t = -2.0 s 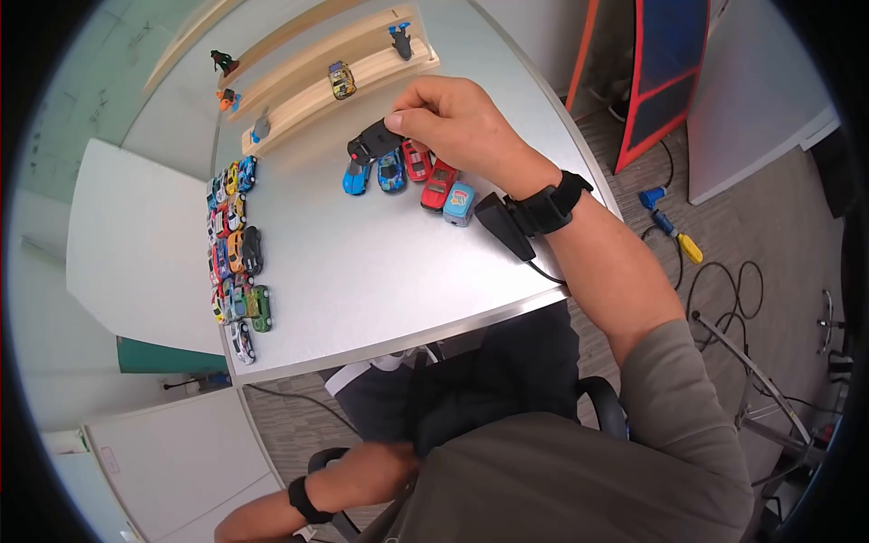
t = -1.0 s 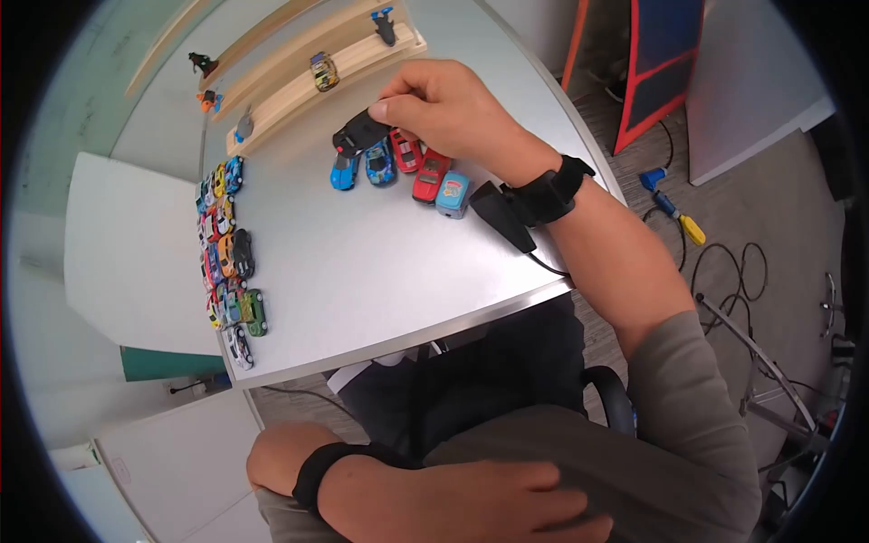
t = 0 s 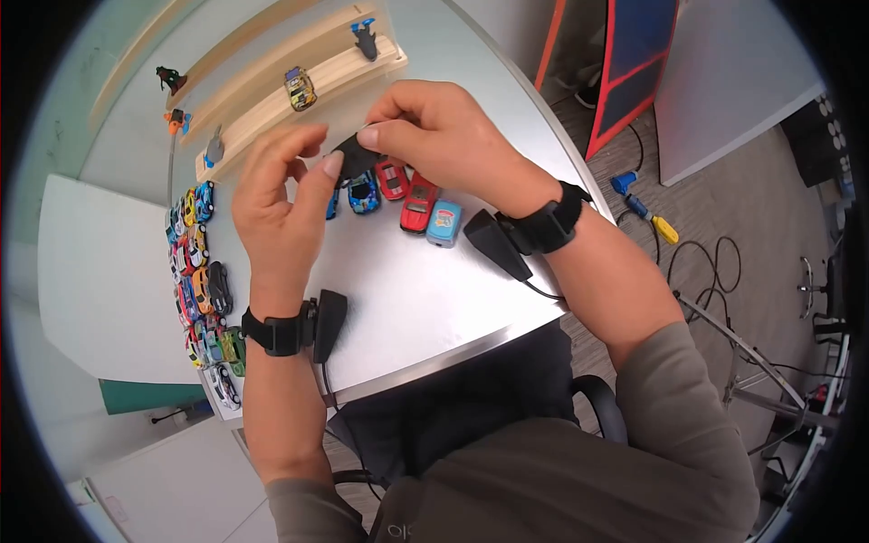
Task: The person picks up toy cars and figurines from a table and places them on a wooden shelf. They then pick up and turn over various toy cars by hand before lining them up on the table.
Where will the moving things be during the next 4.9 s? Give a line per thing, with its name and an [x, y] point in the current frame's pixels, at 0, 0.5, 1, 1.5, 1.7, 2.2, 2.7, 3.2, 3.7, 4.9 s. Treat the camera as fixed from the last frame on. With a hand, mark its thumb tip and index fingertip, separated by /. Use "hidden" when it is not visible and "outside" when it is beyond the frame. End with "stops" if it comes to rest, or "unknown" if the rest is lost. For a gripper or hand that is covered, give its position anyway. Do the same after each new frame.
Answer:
left hand: [330, 159]/[323, 132] [360, 189]/[346, 139] [351, 185]/[338, 145] [352, 183]/[333, 145] [352, 184]/[331, 144] [352, 183]/[328, 141] [350, 182]/[325, 140] [357, 182]/[333, 137] [344, 177]/[326, 126] [333, 182]/[326, 129]
right hand: [365, 138]/[372, 142] [360, 141]/[368, 146] [358, 142]/[367, 145] [359, 137]/[365, 140] [360, 134]/[366, 141] [368, 130]/[366, 137] [368, 122]/[365, 130] stops

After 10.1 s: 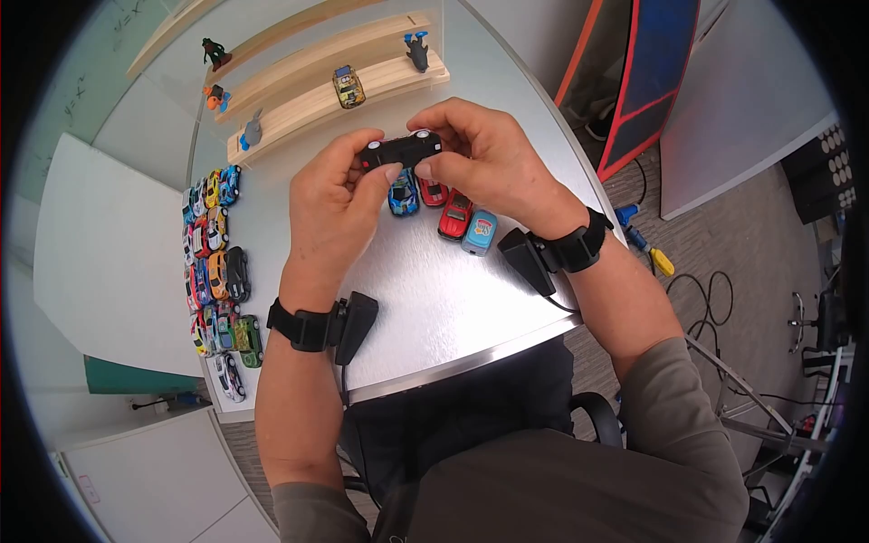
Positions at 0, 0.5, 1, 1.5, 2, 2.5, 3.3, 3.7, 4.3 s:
pink and white toy car with black underside: [401, 149] [408, 151] [414, 152] [417, 154] [404, 152] [403, 152] [417, 155] [418, 157] [405, 154]
left hand: [389, 169]/[380, 136] [395, 171]/[389, 140] [399, 174]/[394, 142] [402, 176]/[400, 144] [393, 170]/[386, 138] [393, 172]/[386, 140] [400, 179]/[400, 146] [400, 177]/[402, 145] [393, 172]/[390, 138]
right hand: [426, 164]/[410, 130] [421, 171]/[414, 136] [412, 183]/[419, 149] [409, 192]/[416, 146] [431, 178]/[410, 139] [424, 172]/[407, 139] [410, 189]/[420, 152] [408, 198]/[419, 152] [428, 179]/[410, 145]

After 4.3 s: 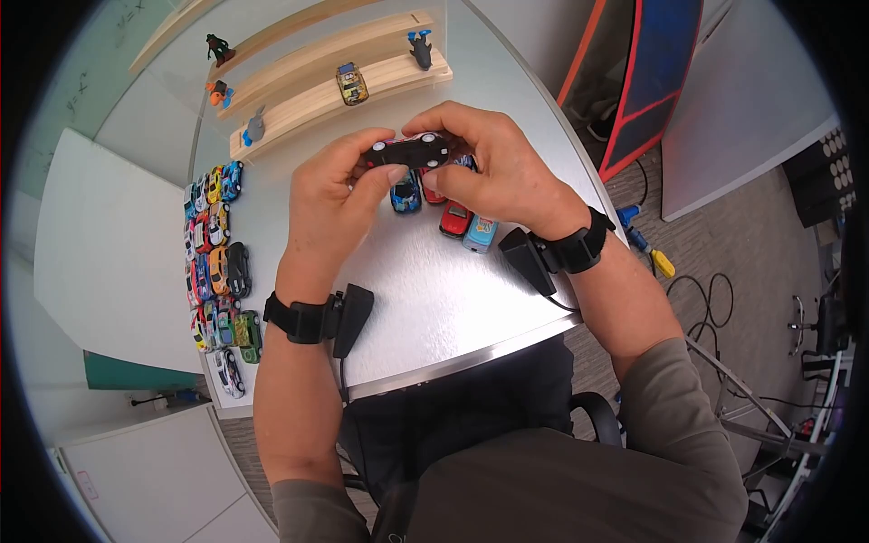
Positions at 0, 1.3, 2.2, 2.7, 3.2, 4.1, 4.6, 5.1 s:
left hand: [395, 169]/[393, 135] [402, 176]/[406, 143] [393, 172]/[391, 139] [402, 175]/[401, 143] [403, 177]/[405, 145] [394, 173]/[393, 142] [403, 175]/[403, 144] [404, 178]/[407, 146]
right hand: [430, 176]/[413, 141] [408, 197]/[421, 149] [434, 172]/[411, 140] [416, 187]/[419, 153] [409, 199]/[420, 151] [432, 176]/[411, 144] [414, 187]/[420, 154] [408, 203]/[418, 152]

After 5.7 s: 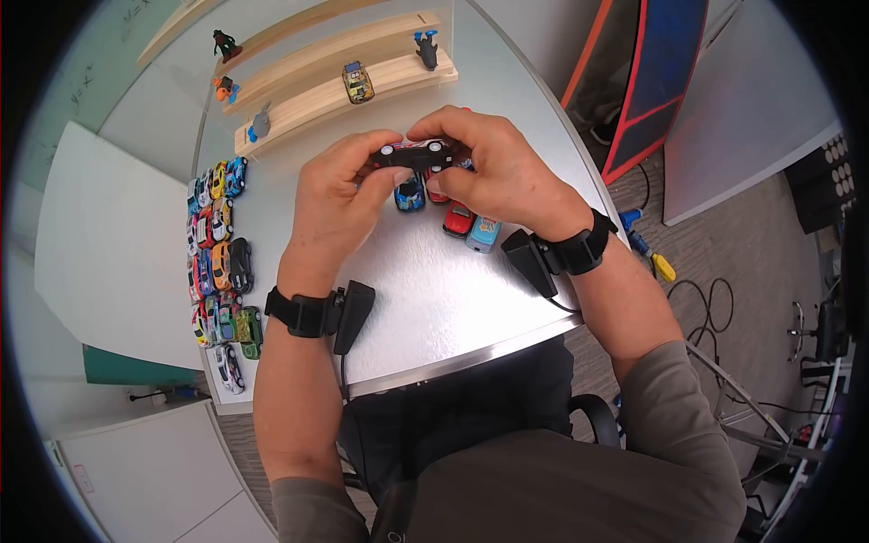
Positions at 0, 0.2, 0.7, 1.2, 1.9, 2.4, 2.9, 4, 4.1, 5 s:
pink and white toy car with black underside: [413, 155] [410, 154] [425, 157] [428, 159] [438, 160] [420, 152] [416, 148] [416, 151] [415, 152] [426, 156]
left hand: [397, 171]/[398, 139] [398, 170]/[399, 139] [408, 174]/[409, 142] [405, 175]/[412, 145] [412, 179]/[423, 153] [406, 171]/[406, 144] [403, 160]/[403, 145] [400, 163]/[403, 146] [402, 166]/[405, 144] [399, 174]/[407, 152]
right hand: [437, 177]/[414, 142] [439, 176]/[416, 143] [422, 188]/[427, 153] [413, 197]/[423, 151] [422, 173]/[431, 151] [427, 163]/[426, 145] [430, 163]/[429, 147] [434, 159]/[425, 144] [432, 160]/[426, 145] [420, 173]/[434, 156]

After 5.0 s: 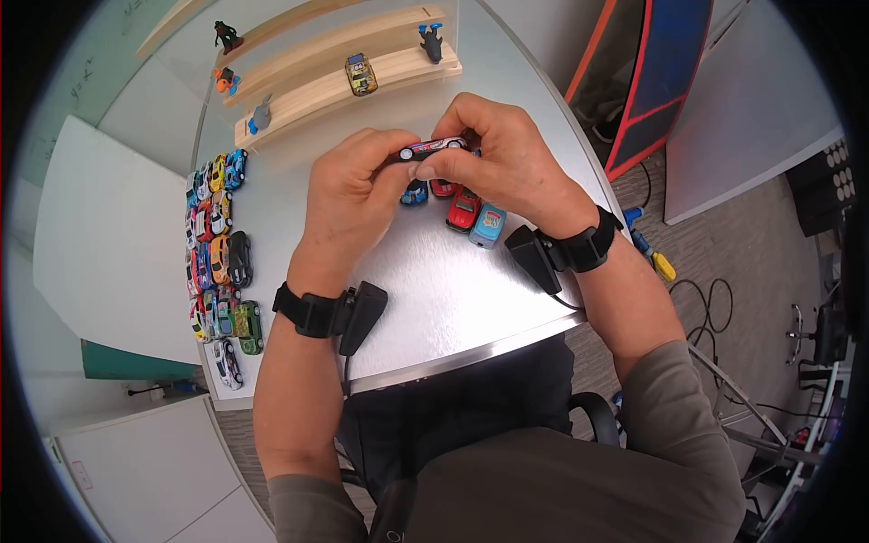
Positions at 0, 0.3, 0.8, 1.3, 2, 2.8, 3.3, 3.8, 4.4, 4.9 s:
right hand: [425, 166]/[438, 150] [423, 177]/[443, 148] [423, 180]/[441, 146] [432, 161]/[439, 148] [422, 195]/[446, 155] [436, 157]/[427, 141] [422, 177]/[436, 156] [427, 187]/[434, 147] [436, 155]/[428, 137] [423, 175]/[436, 151]

